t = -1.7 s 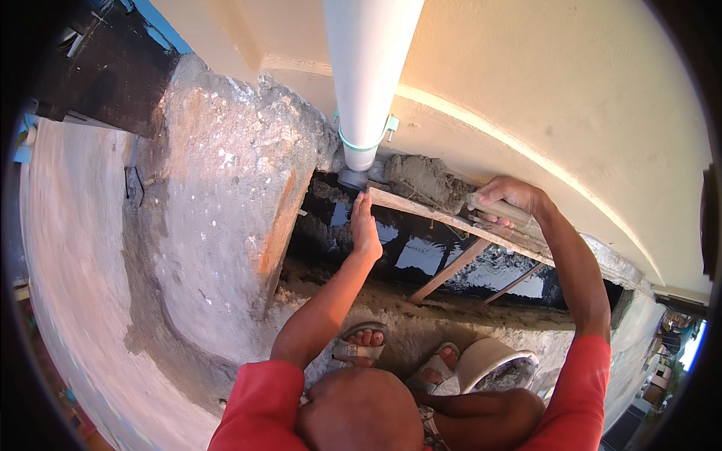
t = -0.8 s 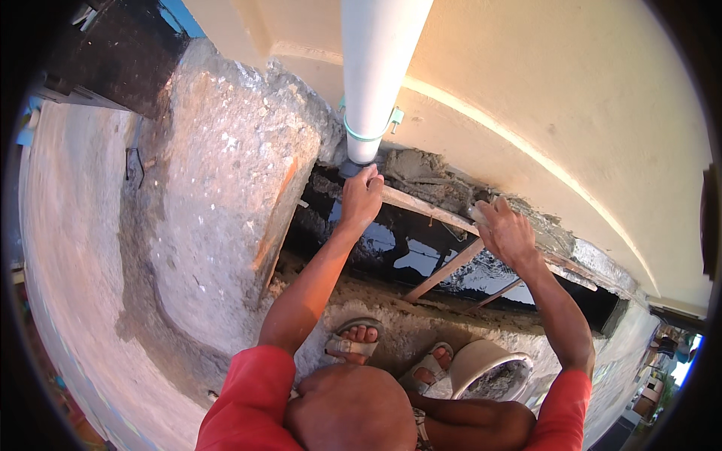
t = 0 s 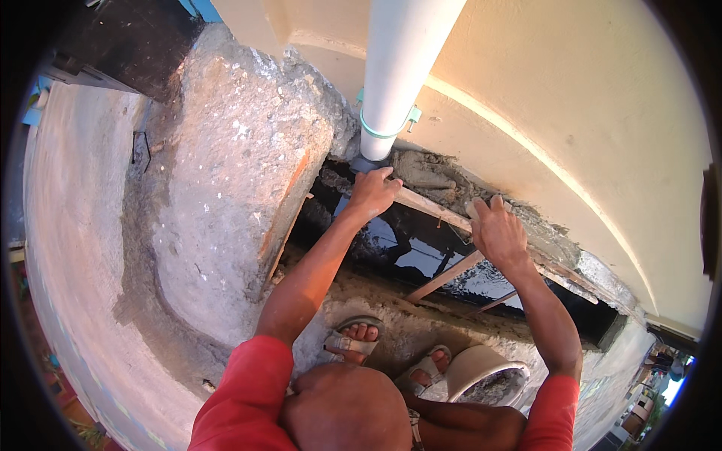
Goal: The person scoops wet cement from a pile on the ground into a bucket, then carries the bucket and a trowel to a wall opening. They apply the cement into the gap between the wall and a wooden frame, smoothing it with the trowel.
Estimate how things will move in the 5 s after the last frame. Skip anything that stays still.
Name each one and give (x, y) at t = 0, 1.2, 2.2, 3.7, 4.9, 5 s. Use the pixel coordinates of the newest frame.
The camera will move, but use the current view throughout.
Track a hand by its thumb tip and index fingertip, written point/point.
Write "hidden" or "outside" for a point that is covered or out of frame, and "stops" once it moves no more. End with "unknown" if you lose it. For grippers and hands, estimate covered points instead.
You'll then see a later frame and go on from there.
trowel with wooden handle: (456, 195) (459, 195) (469, 205) (442, 187) (475, 211) (480, 213)
left hand: (398, 183)/(386, 171) (386, 191)/(382, 177) stops
right hand: (477, 223)/(482, 204) (481, 228)/(486, 206) (489, 236)/(491, 217) (465, 212)/(465, 197) (488, 247)/(492, 225) (492, 245)/(497, 225)

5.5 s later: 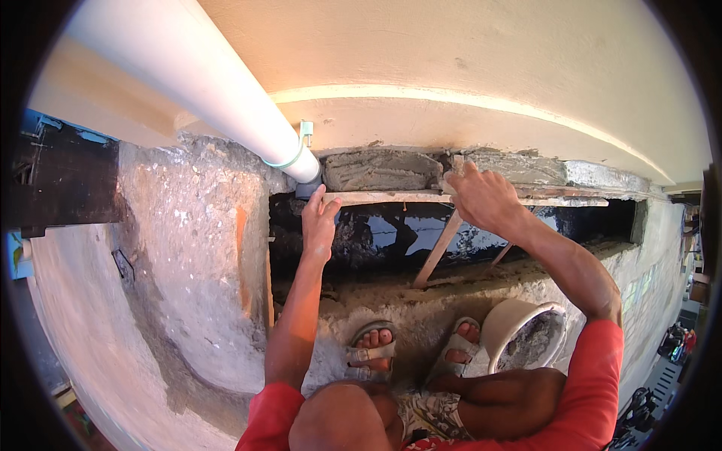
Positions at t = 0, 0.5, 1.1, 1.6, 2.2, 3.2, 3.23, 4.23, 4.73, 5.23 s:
trowel with wooden handle: (435, 177) (424, 169) (416, 155) (426, 157) (397, 173) (444, 154) (441, 151) (432, 156) (599, 289) (540, 346)
white cement bucket: (523, 336) (523, 336) (523, 336) (523, 336) (523, 336) (523, 336) (523, 336) (523, 336) (523, 336) (539, 341)
left hand: (338, 195)/(321, 185) (317, 191)/(312, 182) (305, 192)/(298, 185) (339, 206)/(320, 196) (339, 204)/(322, 193) (345, 201)/(330, 191) (343, 202)/(328, 192) (343, 201)/(325, 191) (451, 260)/(438, 220) (533, 313)/(535, 302)
right hand: (461, 196)/(458, 178) (440, 187)/(441, 181) (429, 177)/(430, 170) (466, 187)/(462, 176) (429, 192)/(427, 182) (480, 156)/(480, 157) (477, 158)/(478, 158) (474, 166)/(472, 165) (613, 332)/(615, 309) (533, 384)/(541, 366)

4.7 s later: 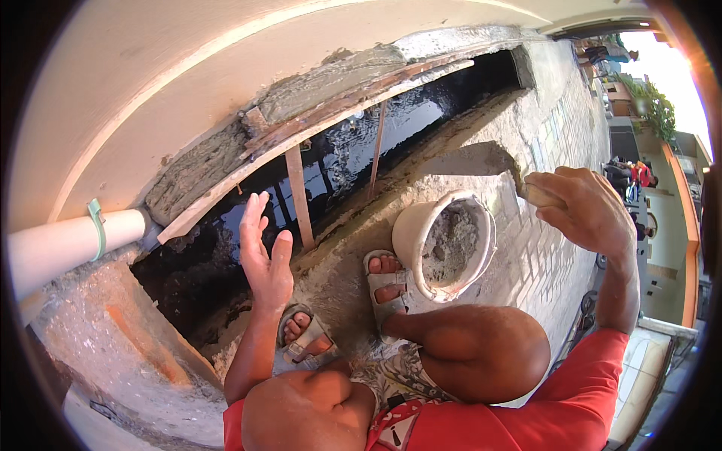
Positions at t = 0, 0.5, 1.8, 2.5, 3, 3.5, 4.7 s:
trowel with wooden handle: (496, 168) (469, 244) (444, 278) (458, 281) (451, 251) (264, 167) (250, 130)
white cement bucket: (446, 245) (460, 246) (473, 254) (461, 243) (438, 253) stops
left hand: (287, 232)/(255, 197) (436, 221)/(434, 205) (439, 239)/(438, 219) (423, 212)/(430, 207) (340, 216)/(344, 202) (199, 229)/(196, 215) (238, 216)/(236, 203)
right hand: (543, 212)/(532, 183) (485, 284)/(482, 262) (453, 298)/(443, 296) (479, 313)/(475, 317) (484, 288)/(474, 267) (314, 161)/(315, 151) (295, 116)/(271, 110)

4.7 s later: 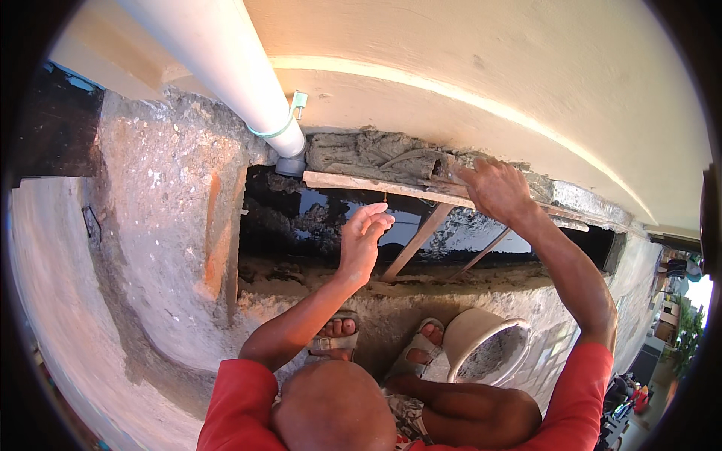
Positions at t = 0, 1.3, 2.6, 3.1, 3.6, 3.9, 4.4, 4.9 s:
trowel with wooden handle: (438, 167) (457, 163) (450, 142) (388, 123) (413, 164) (445, 152) (468, 144) (477, 162)
left hand: (384, 217)/(385, 206) (392, 213)/(392, 201) (337, 204)/(315, 193) (325, 189)/(304, 178) (322, 189)/(301, 178) (325, 184)/(307, 175) (318, 187)/(302, 177) (326, 195)/(301, 176)
right hand: (476, 186)/(462, 167) (501, 182)/(489, 168) (487, 190)/(479, 163) (433, 179)/(423, 154) (458, 190)/(442, 168) (481, 184)/(468, 163) (523, 185)/(501, 158) (511, 210)/(504, 180)

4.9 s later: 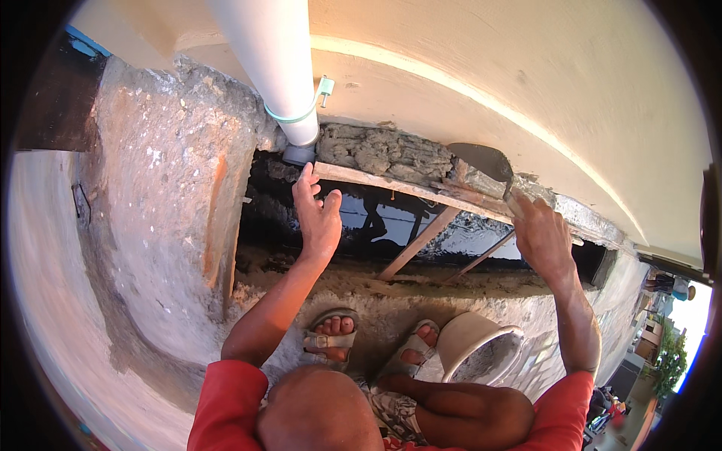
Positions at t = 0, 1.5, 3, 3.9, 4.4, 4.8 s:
trowel with wooden handle: (494, 171) (462, 167) (410, 206) (363, 189) (360, 195) (414, 199)
left hand: (339, 188)/(314, 165) (361, 165)/(349, 149) (334, 170)/(324, 154) (327, 163)/(322, 150) (320, 163)/(317, 151) (320, 164)/(316, 152)
right hand: (522, 222)/(519, 192) (510, 196)/(496, 173) (391, 230)/(391, 232) (354, 221)/(363, 224) (357, 247)/(376, 229) (400, 229)/(413, 220)

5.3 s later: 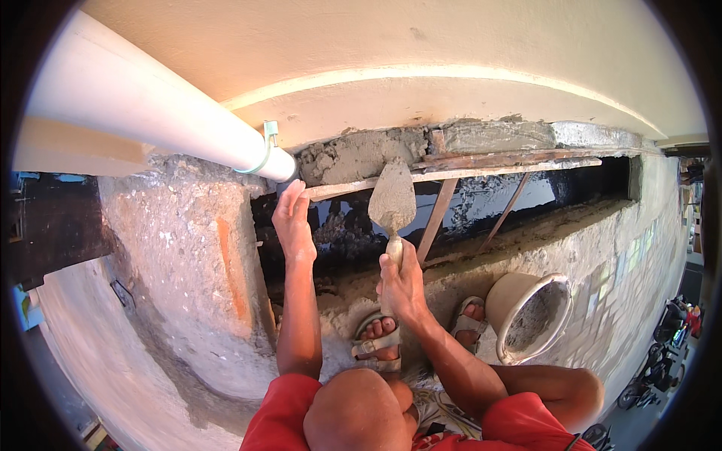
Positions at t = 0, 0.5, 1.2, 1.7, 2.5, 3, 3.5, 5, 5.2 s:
trowel with wooden handle: (393, 215) (388, 181) (390, 176) (367, 184) (353, 186) (396, 187) (386, 197) (392, 169) (390, 170)
right hand: (384, 251)/(394, 240) (365, 203)/(368, 203) (375, 191)/(377, 198) (355, 209)/(362, 215) (357, 221)/(369, 215) (395, 218)/(401, 220) (380, 245)/(392, 228) (369, 189)/(368, 189) (368, 188)/(368, 192)

